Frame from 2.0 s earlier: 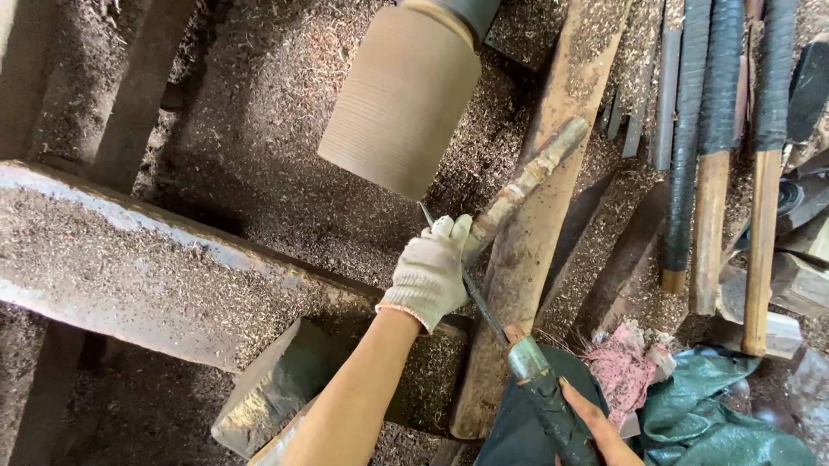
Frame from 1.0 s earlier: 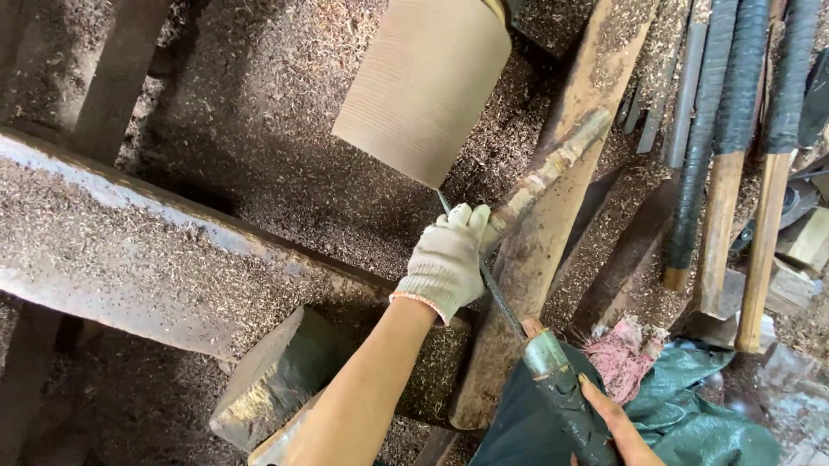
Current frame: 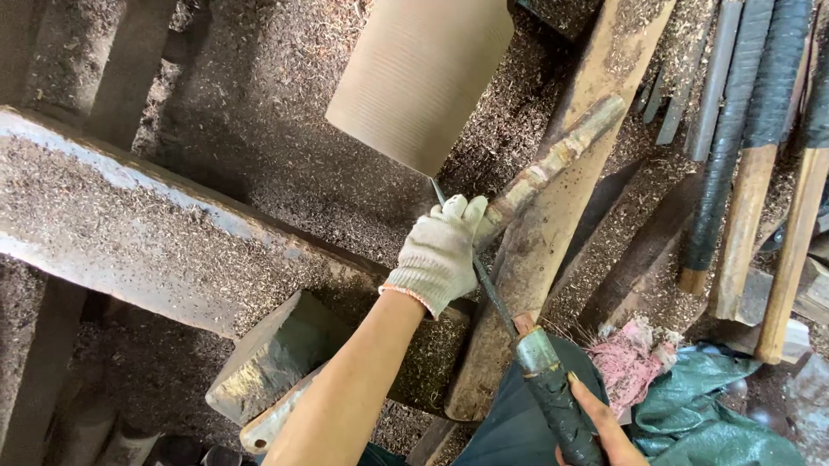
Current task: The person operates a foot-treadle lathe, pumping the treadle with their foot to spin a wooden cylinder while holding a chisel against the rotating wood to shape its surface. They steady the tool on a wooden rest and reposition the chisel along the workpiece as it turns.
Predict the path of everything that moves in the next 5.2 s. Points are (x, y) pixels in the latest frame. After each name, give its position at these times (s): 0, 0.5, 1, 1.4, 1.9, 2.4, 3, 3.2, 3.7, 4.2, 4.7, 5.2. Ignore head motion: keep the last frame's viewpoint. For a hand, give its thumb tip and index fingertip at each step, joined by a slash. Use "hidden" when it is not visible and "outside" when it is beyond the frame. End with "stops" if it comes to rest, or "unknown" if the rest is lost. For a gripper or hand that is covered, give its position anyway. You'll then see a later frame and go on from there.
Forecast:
long turning chisel with dark green wrapped handle: (532, 344) (534, 344) (536, 345) (533, 342) (529, 341) (530, 331) (528, 332) (527, 331) (522, 327) (521, 320) stops
left hand: (462, 258)/(478, 197) (460, 266)/(472, 207) (466, 252)/(474, 205) (460, 251)/(472, 205) (459, 253)/(472, 208) (460, 251)/(465, 214) (456, 259)/(459, 227) (456, 259)/(457, 225) (454, 255)/(457, 223) (451, 254)/(449, 225) (461, 261)/(448, 234) (452, 266)/(443, 238)
right hand: (577, 385)/(564, 427) (574, 451)/(580, 384) (570, 455)/(581, 384) (576, 447)/(575, 389) (580, 419)/(565, 381) (590, 411)/(577, 372) (563, 445)/(571, 374) (580, 407)/(564, 371) (569, 398)/(555, 366) (556, 408)/(555, 351) (570, 413)/(562, 363) (557, 409)/(560, 356)

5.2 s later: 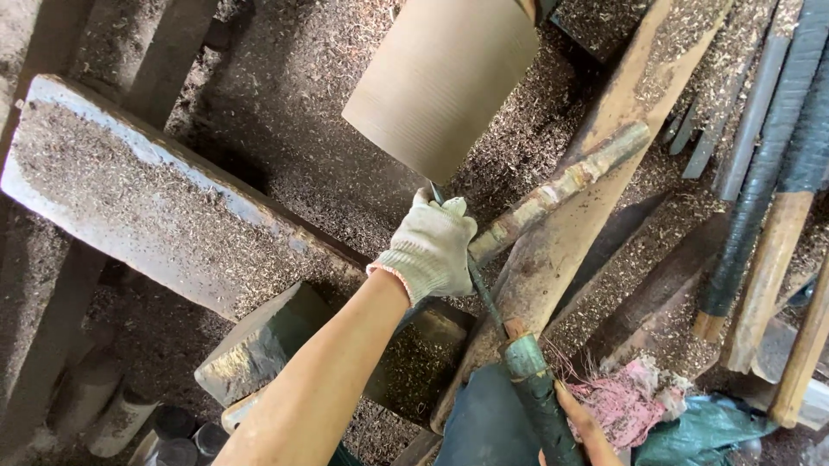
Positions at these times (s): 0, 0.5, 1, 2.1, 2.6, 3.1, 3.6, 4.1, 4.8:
long turning chisel with dark green wrapped handle: (519, 347) (515, 348) (521, 339) (535, 329) (536, 334) (530, 333) (526, 332) (528, 325) (529, 322)
left hand: (452, 279)/(448, 249) (458, 279)/(456, 241) (464, 277)/(454, 245) (454, 259)/(460, 238) (462, 266)/(460, 244) (460, 266)/(455, 244) (459, 267)/(454, 244) (459, 262)/(455, 243) (460, 269)/(456, 244)
right hand: (547, 448)/(559, 392) (573, 430)/(561, 386) (558, 425)/(560, 376) (583, 370)/(576, 372) (595, 411)/(574, 390) (589, 403)/(575, 374) (569, 422)/(572, 378) (576, 410)/(575, 365) (575, 402)/(579, 364)

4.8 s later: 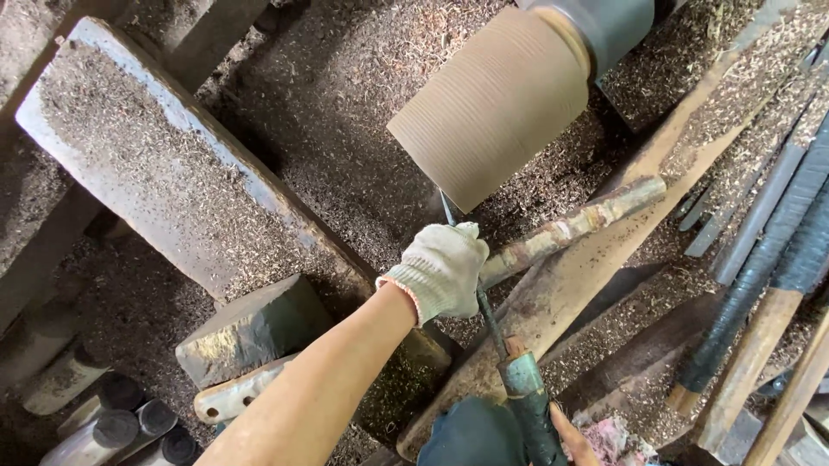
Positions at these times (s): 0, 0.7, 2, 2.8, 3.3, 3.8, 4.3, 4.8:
long turning chisel with dark green wrapped handle: (517, 361) (517, 355) (515, 353) (519, 350) (518, 346) (522, 337) (522, 332) (514, 337)
left hand: (461, 298)/(461, 272) (461, 290)/(458, 273) (459, 294)/(452, 274) (462, 298)/(454, 274) (457, 296)/(445, 277) (461, 283)/(460, 265) (463, 289)/(451, 265) (452, 283)/(439, 260)
right hand: (548, 450)/(557, 412) (566, 415)/(540, 413) (549, 423)/(550, 393) (568, 401)/(543, 405) (559, 418)/(557, 386) (571, 395)/(552, 394) (573, 384)/(555, 374) (545, 411)/(534, 393)

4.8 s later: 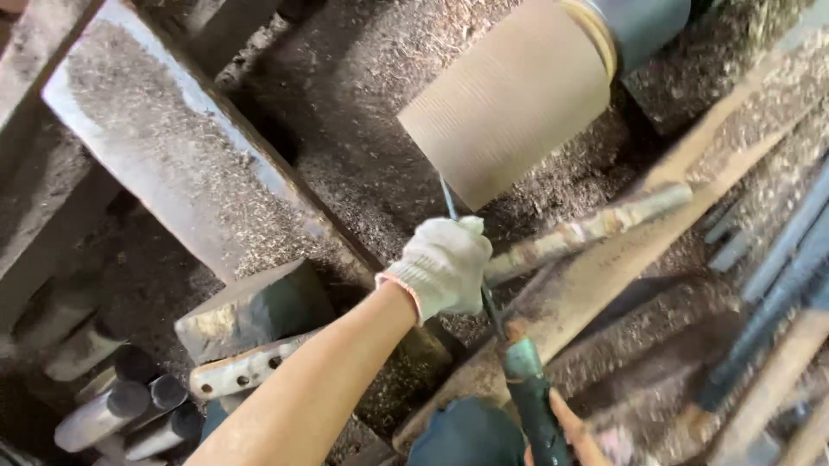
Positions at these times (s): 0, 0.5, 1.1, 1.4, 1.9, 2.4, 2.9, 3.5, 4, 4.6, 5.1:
long turning chisel with dark green wrapped handle: (519, 353) (520, 355) (529, 332) (522, 339) (565, 372) outside (440, 460) outside (379, 400) (384, 362) (369, 356)
wooden tool rest bar with holes: (448, 282) (448, 282) (448, 282) (448, 282) (448, 282) (405, 314) (348, 264) (358, 220) (411, 263) stops
dark chunky wooden support block: (255, 324) (255, 324) (255, 324) (255, 324) (255, 324) (221, 297) (192, 196) (174, 103) (220, 125) stops
left hand: (463, 291)/(452, 266) (466, 296)/(453, 274) (479, 287)/(470, 264) (472, 296)/(461, 265) (476, 273)/(498, 253) (343, 332)/(372, 286) (260, 281)/(296, 248) (267, 227)/(293, 208) (423, 267)/(491, 277) (424, 273)/(459, 265) (435, 285)/(467, 275)
right hand: (543, 433)/(533, 413) (568, 424)/(544, 418) (553, 437)/(566, 365) (541, 436)/(560, 372) (580, 456)/(594, 401) outside outside outside outside/(362, 446) (292, 454)/(358, 410) (259, 438)/(335, 399)

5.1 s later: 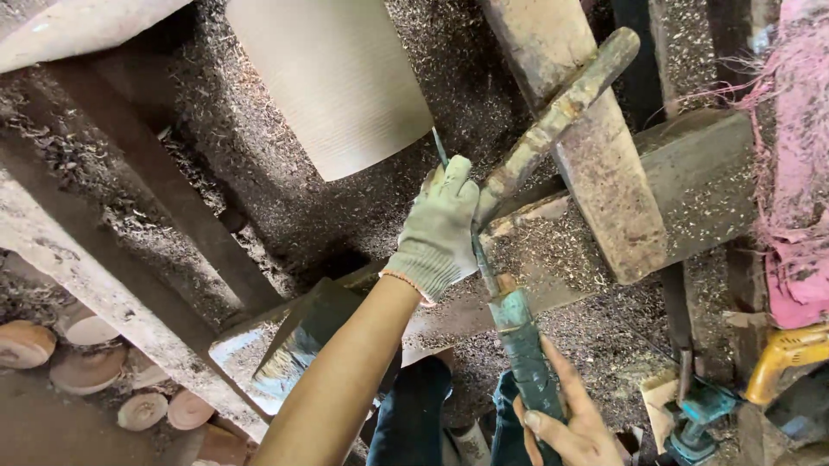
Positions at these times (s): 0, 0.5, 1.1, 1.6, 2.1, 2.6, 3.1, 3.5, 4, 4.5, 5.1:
long turning chisel with dark green wrapped handle: (509, 311) (511, 310) (520, 302) (526, 292) (528, 286) (525, 291) (514, 300) (502, 308) (499, 305) (515, 296) (522, 289)
left hand: (472, 227)/(471, 197) (467, 222)/(465, 199) (466, 226)/(460, 204) (465, 233)/(462, 204) (464, 236)/(457, 209) (462, 242)/(456, 205) (454, 246)/(455, 203) (453, 251)/(453, 206) (456, 239)/(456, 198) (455, 241)/(454, 199) (460, 243)/(450, 203)
right hand: (528, 419)/(542, 342) (535, 413)/(544, 340) (557, 405)/(556, 330) (575, 389)/(564, 319) (585, 382)/(566, 305) (575, 385)/(564, 311) (548, 405)/(555, 328) (525, 414)/(541, 342) (524, 414)/(540, 344) (550, 399)/(552, 325) (575, 381)/(566, 309)

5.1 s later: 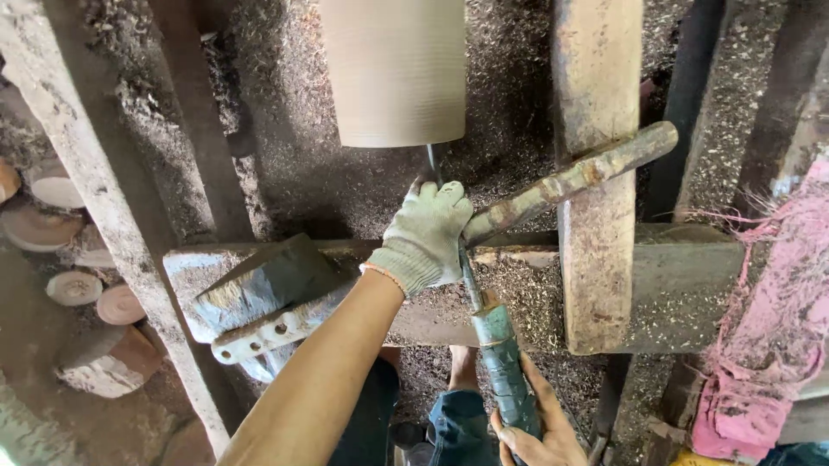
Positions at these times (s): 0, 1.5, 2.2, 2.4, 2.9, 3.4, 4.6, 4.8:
long turning chisel with dark green wrapped handle: (491, 322) (504, 316) (503, 314) (501, 313) (496, 317) (485, 317) (503, 310) (506, 306)
left hand: (451, 258)/(457, 218) (442, 260)/(444, 232) stops
right hand: (507, 426)/(524, 357) (540, 421)/(544, 341) (541, 420)/(539, 338) (533, 422)/(536, 339) (514, 429)/(529, 346) (496, 430)/(518, 349) (541, 414)/(537, 328) (544, 414)/(542, 326)

